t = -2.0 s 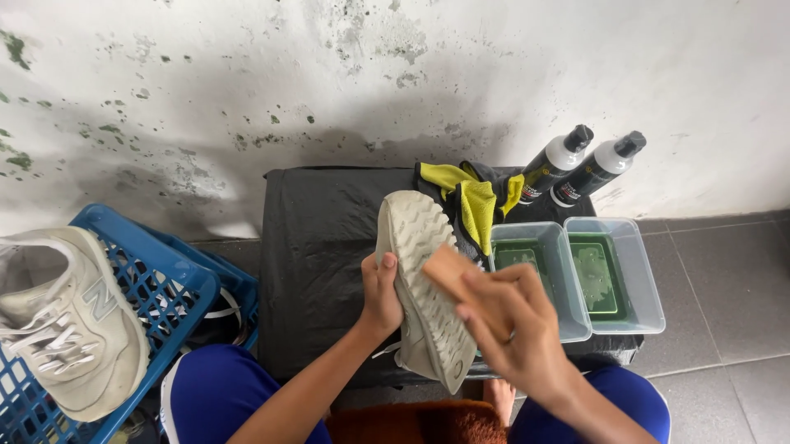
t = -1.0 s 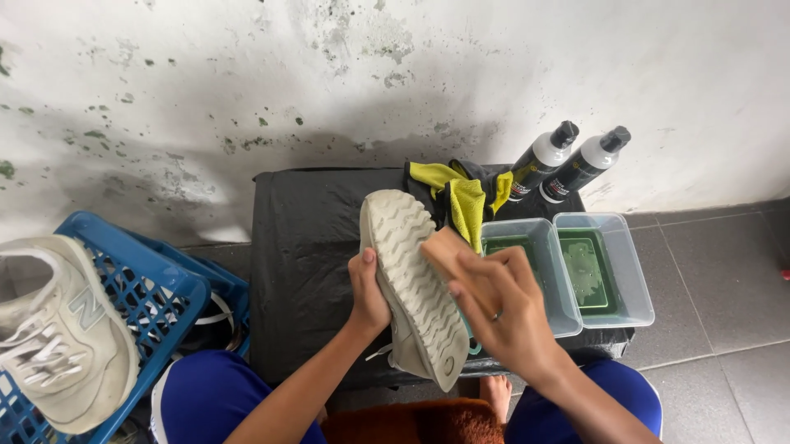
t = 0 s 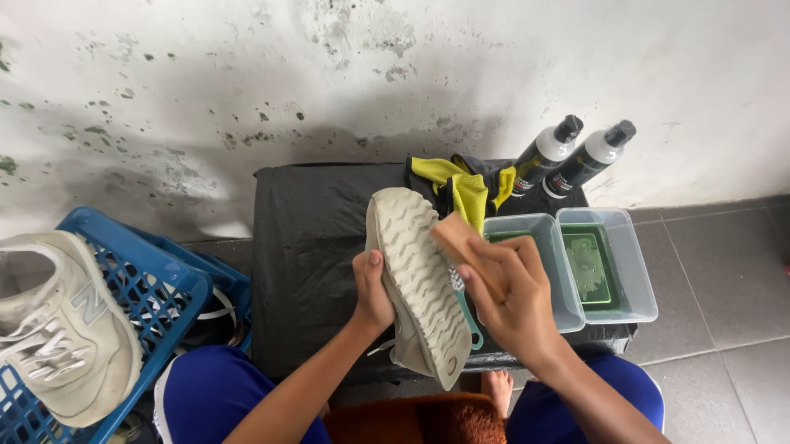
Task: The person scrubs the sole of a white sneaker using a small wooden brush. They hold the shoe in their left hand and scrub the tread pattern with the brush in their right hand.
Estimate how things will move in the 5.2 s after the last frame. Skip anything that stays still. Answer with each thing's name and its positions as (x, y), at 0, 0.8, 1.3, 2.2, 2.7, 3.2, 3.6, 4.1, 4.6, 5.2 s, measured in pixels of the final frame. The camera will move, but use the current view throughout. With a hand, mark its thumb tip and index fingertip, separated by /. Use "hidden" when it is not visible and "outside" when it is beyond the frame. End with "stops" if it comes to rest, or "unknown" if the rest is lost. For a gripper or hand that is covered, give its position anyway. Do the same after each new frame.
small wooden brush: (470, 258) (459, 275) (449, 299) (446, 305) (444, 306) (459, 272) (454, 286) (464, 269) stops
left hand: (372, 254)/(410, 258) (374, 254)/(409, 250) (369, 251)/(408, 250) (366, 247)/(402, 241) (363, 245)/(401, 244) (357, 242)/(399, 238) (349, 241)/(396, 233) (356, 244)/(401, 242) stops
right hand: (463, 269)/(474, 244) (448, 300)/(463, 265) (441, 321)/(451, 281) (440, 329)/(444, 290) (438, 330)/(443, 293) (449, 287)/(460, 256) (445, 306)/(451, 272) (454, 282)/(467, 254) (455, 282)/(466, 253) (450, 290)/(462, 257)

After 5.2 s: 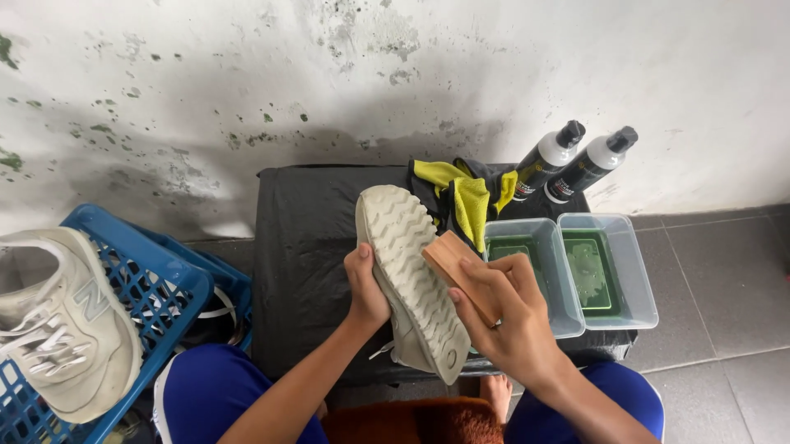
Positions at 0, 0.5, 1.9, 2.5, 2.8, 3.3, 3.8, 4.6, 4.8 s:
white sneaker: (411, 280) (407, 276) (406, 277) (406, 280) (405, 280) (395, 261) stops
small wooden brush: (463, 277) (460, 285) (450, 302) (446, 312) (445, 310) (471, 270) (462, 268) (450, 288) (440, 307)
left hand: (360, 245)/(400, 246) (354, 242)/(395, 242) (356, 240)/(395, 241) (358, 243)/(397, 239) (356, 242)/(395, 238) (330, 231)/(376, 208) (336, 224)/(381, 206) (339, 231)/(380, 215) (336, 234)/(376, 210)
right hand: (453, 294)/(465, 261) (455, 301)/(461, 272) (443, 321)/(449, 287) (437, 337)/(440, 297) (436, 336)/(440, 299) (464, 284)/(474, 254) (450, 285)/(461, 254) (443, 311)/(447, 276) (434, 335)/(435, 294)

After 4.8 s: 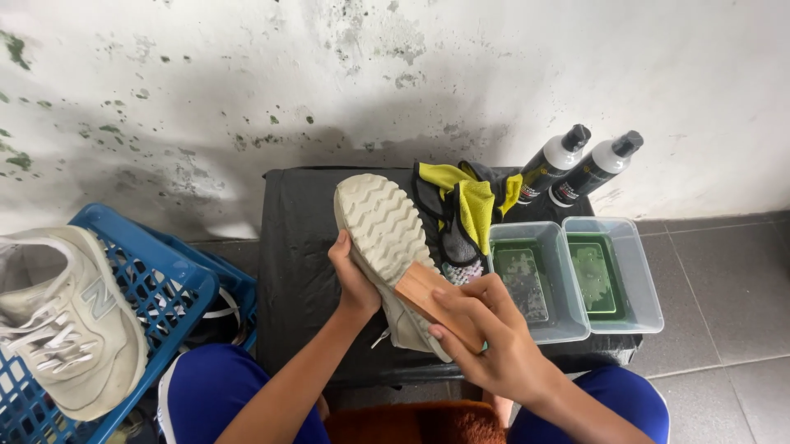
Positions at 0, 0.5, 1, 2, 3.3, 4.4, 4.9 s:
small wooden brush: (441, 307) (457, 276) (453, 290) (460, 277) (466, 274) (448, 300) (441, 307)
right hand: (435, 335)/(436, 295) (448, 295)/(457, 261) (443, 313)/(449, 281) (448, 296)/(456, 264) (457, 289)/(467, 259) (441, 321)/(444, 290) (437, 333)/(439, 292)

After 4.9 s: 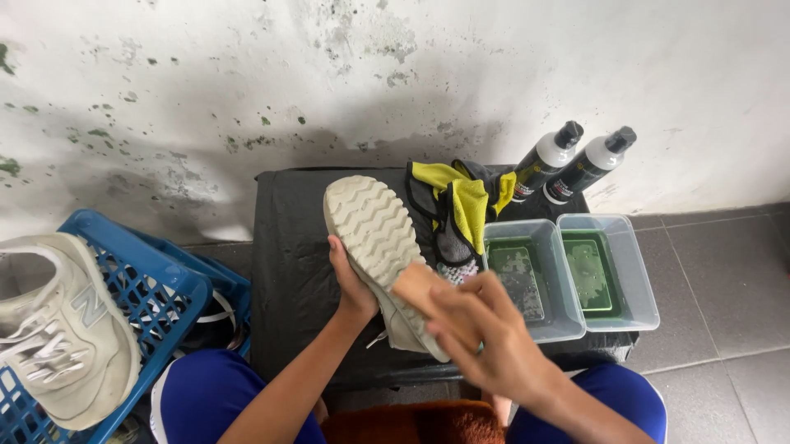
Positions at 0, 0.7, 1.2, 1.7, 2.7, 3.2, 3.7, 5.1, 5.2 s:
small wooden brush: (437, 307) (446, 291) (437, 306) (453, 279) (441, 292) (457, 277) (439, 307) (453, 279) (439, 300)
left hand: (324, 237)/(369, 211) (319, 230)/(359, 204) (315, 231)/(358, 203) (319, 231)/(363, 205) (312, 228)/(358, 202) (313, 226)/(362, 202) (309, 228)/(357, 200) (309, 226)/(355, 201) (306, 227)/(351, 198)
right hand: (433, 333)/(435, 292) (439, 312)/(441, 281) (430, 330)/(430, 293) (440, 301)/(446, 266) (432, 318)/(438, 282) (450, 295)/(459, 264) (430, 333)/(434, 298) (443, 298)/(450, 264) (432, 328)/(433, 288)

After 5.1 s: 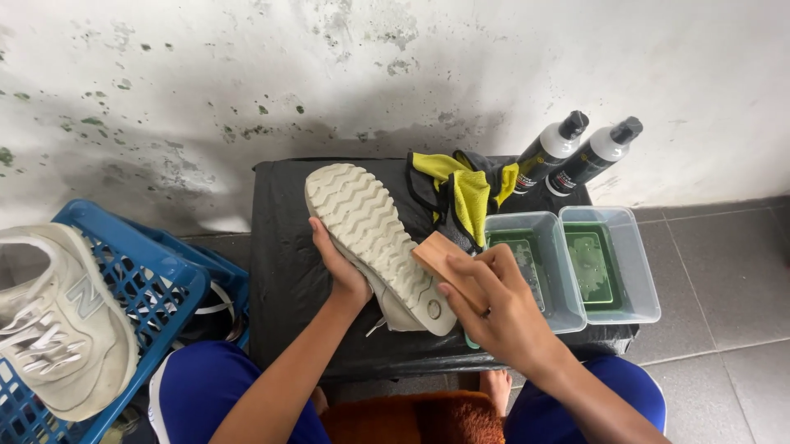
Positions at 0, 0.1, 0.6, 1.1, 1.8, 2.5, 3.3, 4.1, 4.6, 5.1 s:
small wooden brush: (453, 273) (439, 294) (467, 269) (444, 302) (452, 284) (467, 280) (458, 288) (452, 297) (456, 302) (460, 293)
left hand: (308, 219)/(354, 194) (305, 221)/(350, 191) (304, 221)/(351, 192) (305, 221)/(351, 193) (310, 219)/(356, 195) (307, 219)/(353, 193) (308, 217)/(351, 192) (295, 214)/(334, 186) (298, 214)/(338, 183) (298, 214)/(341, 185)
right hand: (443, 292)/(450, 258) (432, 322)/(433, 282) (459, 283)/(466, 252) (437, 326)/(439, 293) (443, 305)/(449, 274) (455, 294)/(464, 269) (448, 305)/(458, 276) (443, 323)/(445, 281) (446, 324)/(445, 288) (451, 316)/(452, 271)

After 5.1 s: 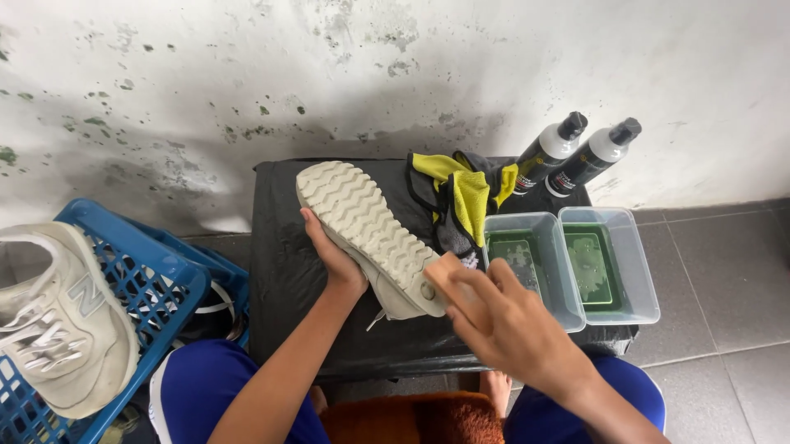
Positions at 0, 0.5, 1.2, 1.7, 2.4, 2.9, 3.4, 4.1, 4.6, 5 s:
white sneaker: (370, 238) (371, 239) (371, 238) (372, 237) (373, 239) (374, 241) (372, 241) (373, 243) (391, 255) (406, 259)
small wooden brush: (460, 292) (464, 297) (463, 298) (463, 295) (461, 314) (459, 311) (457, 292) (445, 299) (468, 265) (461, 276)
left hand: (300, 212)/(342, 185) (302, 212)/(345, 185) (302, 211)/(343, 186) (304, 210)/(346, 186) (300, 211)/(343, 183) (301, 211)/(340, 182) (302, 208)/(347, 180) (307, 212)/(348, 184) (325, 221)/(379, 198) (349, 234)/(402, 220)
right hand: (452, 315)/(453, 270) (451, 321)/(455, 274) (453, 322)/(455, 270) (451, 320)/(455, 270) (450, 340)/(451, 298) (444, 337)/(446, 298) (445, 317)/(445, 277) (437, 325)/(433, 281) (458, 285)/(465, 243) (449, 303)/(457, 261)

